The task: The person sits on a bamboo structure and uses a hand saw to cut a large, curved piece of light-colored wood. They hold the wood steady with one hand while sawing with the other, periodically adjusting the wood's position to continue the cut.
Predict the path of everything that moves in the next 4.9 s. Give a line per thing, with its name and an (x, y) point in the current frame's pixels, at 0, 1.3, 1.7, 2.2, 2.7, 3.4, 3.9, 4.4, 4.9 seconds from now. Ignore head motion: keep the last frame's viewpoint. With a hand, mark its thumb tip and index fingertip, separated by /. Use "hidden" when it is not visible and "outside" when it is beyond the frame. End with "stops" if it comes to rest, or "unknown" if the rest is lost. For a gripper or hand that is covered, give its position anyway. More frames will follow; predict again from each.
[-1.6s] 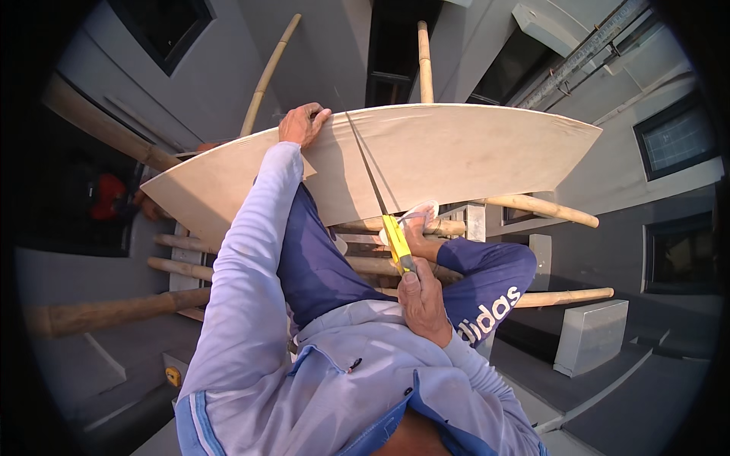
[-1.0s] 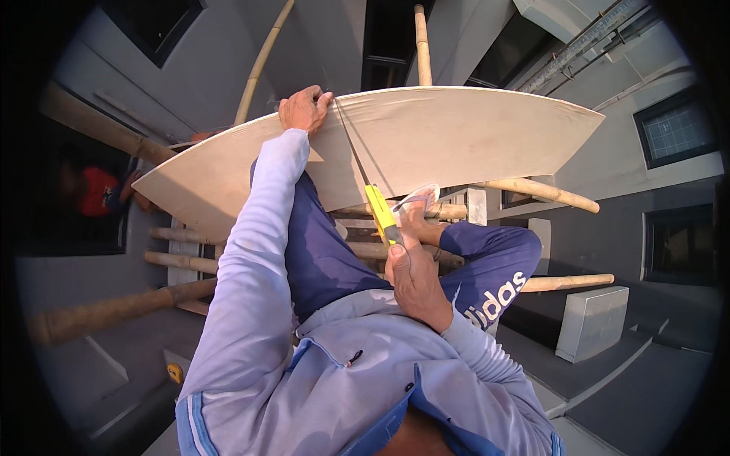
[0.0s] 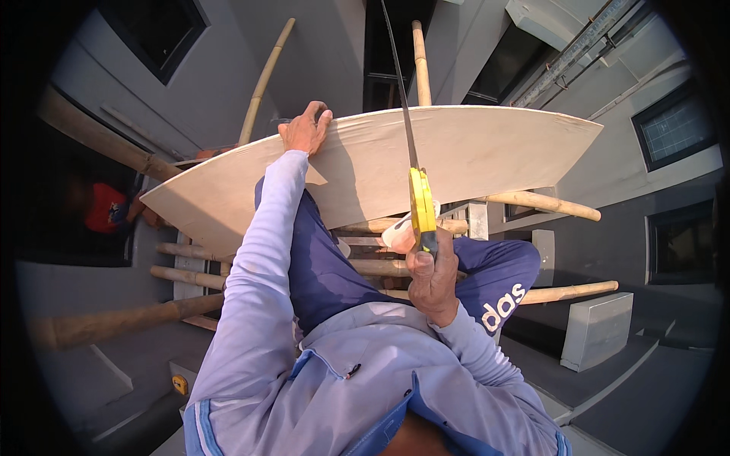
hand saw with yellow handle: (416, 173) (412, 192) (405, 178) (395, 165) (403, 174) (411, 195) (405, 162) (388, 131) (401, 185)
large light plywood board: (367, 165) (382, 164) (382, 163) (379, 161) (378, 163) (370, 166) (370, 161) stops
left hand: (329, 110)/(324, 111) (371, 114)/(350, 119) (372, 115)/(352, 120) (364, 111)/(345, 115) (364, 122)/(351, 121) (366, 126)/(352, 124) (364, 121)/(352, 117) (368, 124)/(357, 119) (361, 118)/(351, 113)
right hand: (424, 247)/(419, 229) (425, 244)/(422, 239) (417, 229)/(416, 225) (412, 216)/(410, 211) (420, 223)/(415, 214) (433, 244)/(422, 241) (421, 205)/(418, 205) (407, 174)/(404, 180) (420, 232)/(412, 231)

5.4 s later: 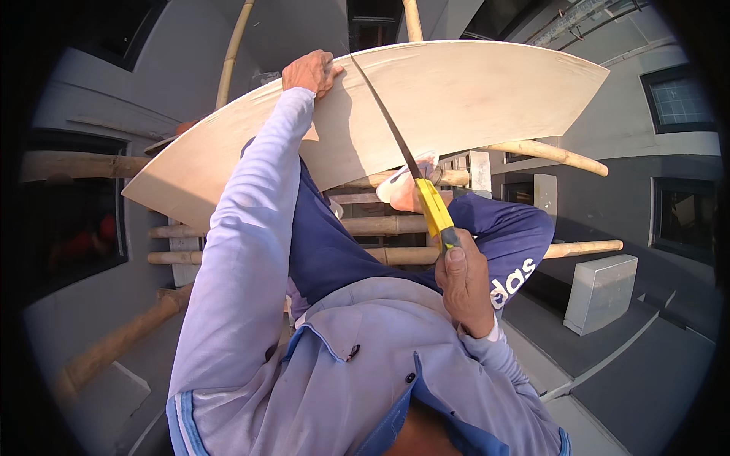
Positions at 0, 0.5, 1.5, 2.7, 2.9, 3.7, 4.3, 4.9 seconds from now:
hand saw with yellow handle: (421, 181) (386, 103) (423, 206) (429, 215) (383, 100) (380, 110) (431, 198) (470, 129)
left hand: (340, 69)/(325, 66) (354, 81)/(337, 76) (346, 77)/(330, 73) (347, 74)/(332, 67) (356, 73)/(343, 65) (353, 71)/(339, 65) (353, 70)/(339, 67) (342, 66)/(328, 62)
right hand: (453, 245)/(437, 237) (410, 149)/(401, 159) (453, 272)/(437, 265) (457, 279)/(440, 272) (402, 144)/(399, 149) (409, 159)/(404, 160) (461, 260)/(445, 255) (474, 183)/(467, 186)

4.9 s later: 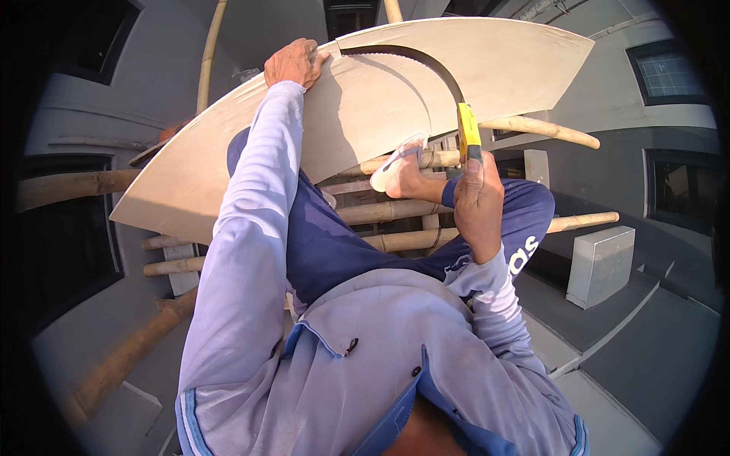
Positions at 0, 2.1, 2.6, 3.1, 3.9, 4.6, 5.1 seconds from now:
hand saw with yellow handle: (463, 106) (402, 154) (416, 177) (407, 156) (431, 166) (391, 136) (407, 160)
right hand: (472, 159)/(464, 163) (431, 197)/(417, 200) (447, 211)/(428, 216) (437, 189)/(420, 194) (468, 209)/(443, 214) (424, 183)/(410, 189) (433, 191)/(416, 197)

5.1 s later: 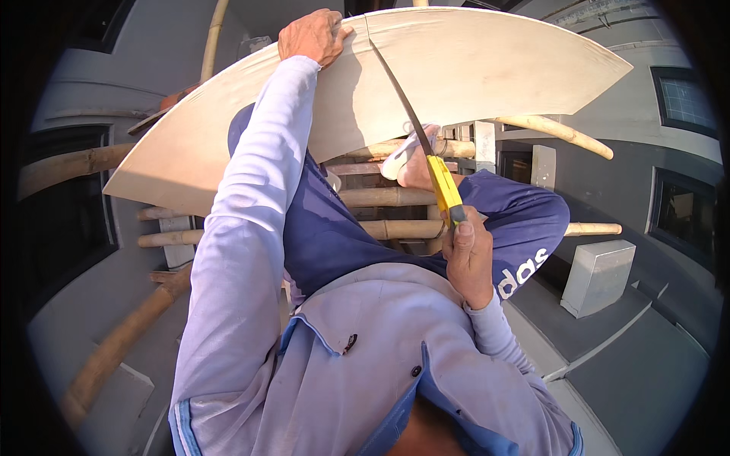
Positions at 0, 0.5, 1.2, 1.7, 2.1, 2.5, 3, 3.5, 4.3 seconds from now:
hand saw with yellow handle: (432, 157) (479, 258) (391, 145) (387, 183) (355, 107) (351, 110) (333, 68) (343, 78) (349, 84)
large light plywood board: (366, 81) (365, 81) (362, 82) (351, 85) (347, 90) (349, 89) (348, 85) (352, 87) (345, 90)
left hand: (347, 29)/(331, 22) (340, 37)/(335, 18) (306, 22)/(293, 29) (313, 21)/(296, 30) (315, 25)/(296, 35) (315, 26)/(304, 33) stops
right hand: (459, 198)/(435, 198) (493, 329)/(477, 309) (417, 221)/(407, 209) (423, 261)/(407, 247) (392, 172)/(379, 177) (386, 197)/(376, 189) (368, 130)/(366, 137) (375, 145)/(367, 149) (374, 154)/(370, 147)

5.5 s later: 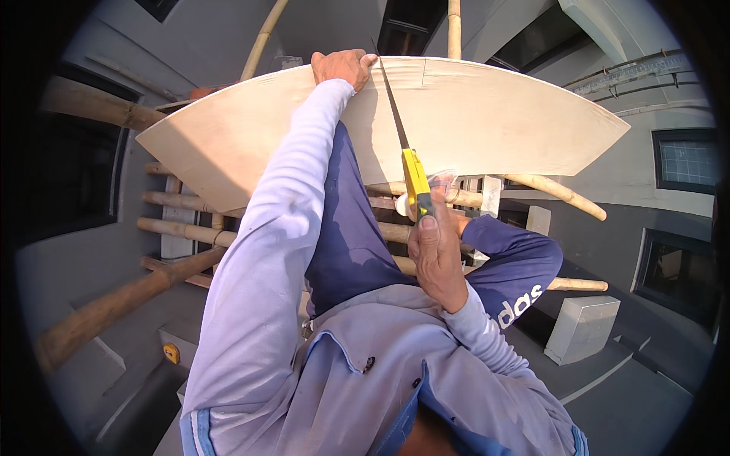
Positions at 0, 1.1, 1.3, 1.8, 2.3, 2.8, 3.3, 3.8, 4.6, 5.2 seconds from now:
hand saw with yellow handle: (407, 150) (393, 98) (391, 89) (421, 149) (384, 83) (412, 139) (385, 91) (404, 126) (395, 102) (394, 99)
left hand: (371, 56)/(360, 63) (374, 66)/(363, 66) (370, 71)/(362, 71) (372, 68)/(363, 69) (363, 82)/(353, 68) (367, 85)/(360, 68) (366, 87)/(357, 71) (371, 87)/(365, 73) (377, 94)/(371, 83) (403, 80)/(365, 80)
right hand: (439, 208)/(423, 195) (397, 145)/(398, 138) (410, 136)/(407, 136) (442, 201)/(429, 200) (394, 129)/(397, 120) (426, 184)/(424, 176) (400, 138)/(403, 125) (429, 187)/(428, 170) (412, 143)/(407, 137) (402, 144)/(406, 135)

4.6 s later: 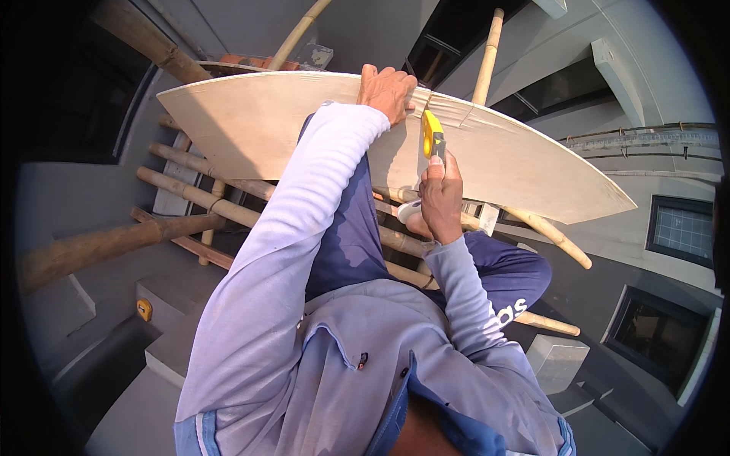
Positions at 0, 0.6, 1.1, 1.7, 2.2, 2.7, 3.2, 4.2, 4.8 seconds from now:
hand saw with yellow handle: (428, 115) (427, 112) (438, 155) (460, 265) (545, 100) (509, 78) (508, 83) stops
large light plywood board: (401, 135) (410, 140) (425, 142) (424, 139) (459, 155) (451, 155) (440, 156) stops
small plywood offcut: hidden hidden hidden hidden hidden hidden (421, 114) (433, 115) (431, 125)
left hand: (411, 104)/(408, 92) (439, 97)/(402, 88) (436, 94)/(403, 79) (435, 82)/(404, 67) (432, 109)/(409, 83) (442, 80)/(427, 124) (418, 94)/(415, 104) (424, 113)/(428, 113) (431, 127)/(427, 123)
right hand: (435, 156)/(430, 150) (425, 156)/(429, 148) (429, 212)/(440, 195) (457, 341)/(466, 315) (514, 154)/(541, 139) (493, 124)/(516, 112) stops

